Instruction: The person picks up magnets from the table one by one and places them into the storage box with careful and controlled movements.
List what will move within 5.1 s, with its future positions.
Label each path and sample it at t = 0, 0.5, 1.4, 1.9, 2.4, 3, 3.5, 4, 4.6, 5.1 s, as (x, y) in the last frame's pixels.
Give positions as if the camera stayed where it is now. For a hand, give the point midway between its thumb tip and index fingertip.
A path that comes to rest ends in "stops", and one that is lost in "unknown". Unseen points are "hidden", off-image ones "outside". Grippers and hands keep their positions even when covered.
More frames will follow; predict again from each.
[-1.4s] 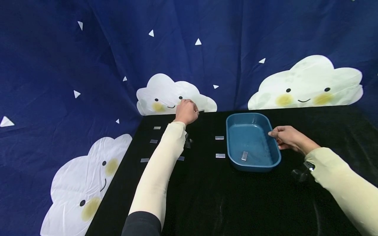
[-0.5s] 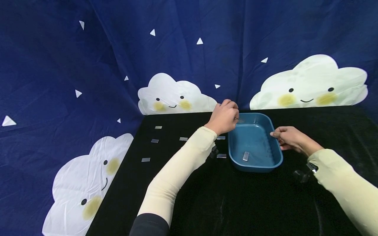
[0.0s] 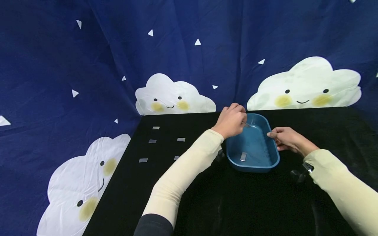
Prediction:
small silver rectangular magnet: (247, 125) (251, 126) (251, 129) (248, 153) stops
left hand: (246, 124) (250, 126) (253, 126) (245, 124) (236, 123) (229, 122) (219, 122) (194, 124) (160, 130) (156, 133)

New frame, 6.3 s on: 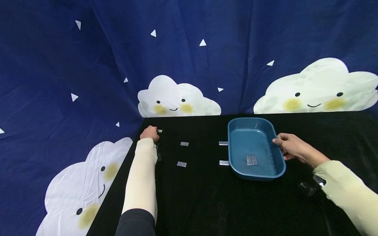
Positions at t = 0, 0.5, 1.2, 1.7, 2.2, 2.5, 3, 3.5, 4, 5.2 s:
small silver rectangular magnet: (160, 131) (161, 131) (160, 131) (158, 131) (153, 131) (149, 132) (145, 132) (150, 128) (161, 121) (185, 111)
left hand: (158, 134) (158, 134) (158, 133) (156, 134) (150, 134) (146, 134) (142, 133) (148, 131) (159, 123) (183, 111)

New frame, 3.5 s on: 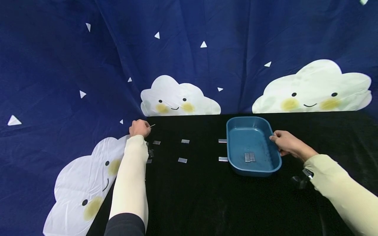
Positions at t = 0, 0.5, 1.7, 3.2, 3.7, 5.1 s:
small silver rectangular magnet: (152, 125) (163, 118) (186, 108) (220, 116) (234, 117) (245, 127)
left hand: (151, 128) (161, 121) (184, 109) (218, 115) (231, 117) (243, 127)

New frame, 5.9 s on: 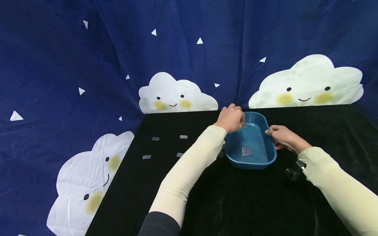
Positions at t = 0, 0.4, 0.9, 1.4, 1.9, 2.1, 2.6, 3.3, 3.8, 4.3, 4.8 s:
small silver rectangular magnet: (245, 125) (248, 126) (248, 127) (246, 133) stops
left hand: (244, 123) (248, 124) (247, 124) (243, 122) (231, 119) (228, 119) (220, 120) (213, 126) (214, 129) (216, 132) (219, 134)

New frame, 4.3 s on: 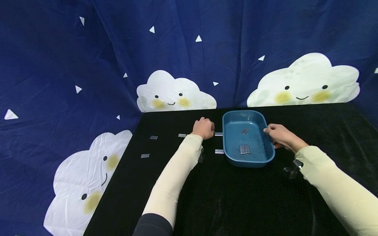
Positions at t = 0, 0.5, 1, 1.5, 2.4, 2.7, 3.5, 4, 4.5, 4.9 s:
small silver rectangular magnet: (219, 134) (219, 134) (220, 134) (220, 134) (220, 134) (220, 133) (215, 130) (206, 121) (208, 116) (211, 113)
left hand: (215, 131) (218, 133) (218, 134) (218, 133) (218, 135) (218, 135) (213, 130) (205, 123) (206, 118) (209, 114)

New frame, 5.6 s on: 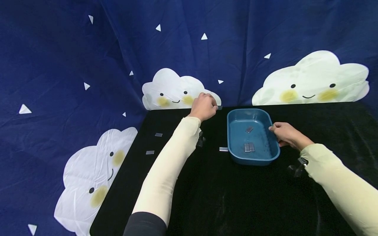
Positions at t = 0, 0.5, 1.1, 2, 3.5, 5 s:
small silver rectangular magnet: (220, 108) (228, 108) (236, 113) (240, 119) (238, 129) (238, 129)
left hand: (218, 108) (227, 107) (234, 112) (239, 117) (237, 119) (214, 121)

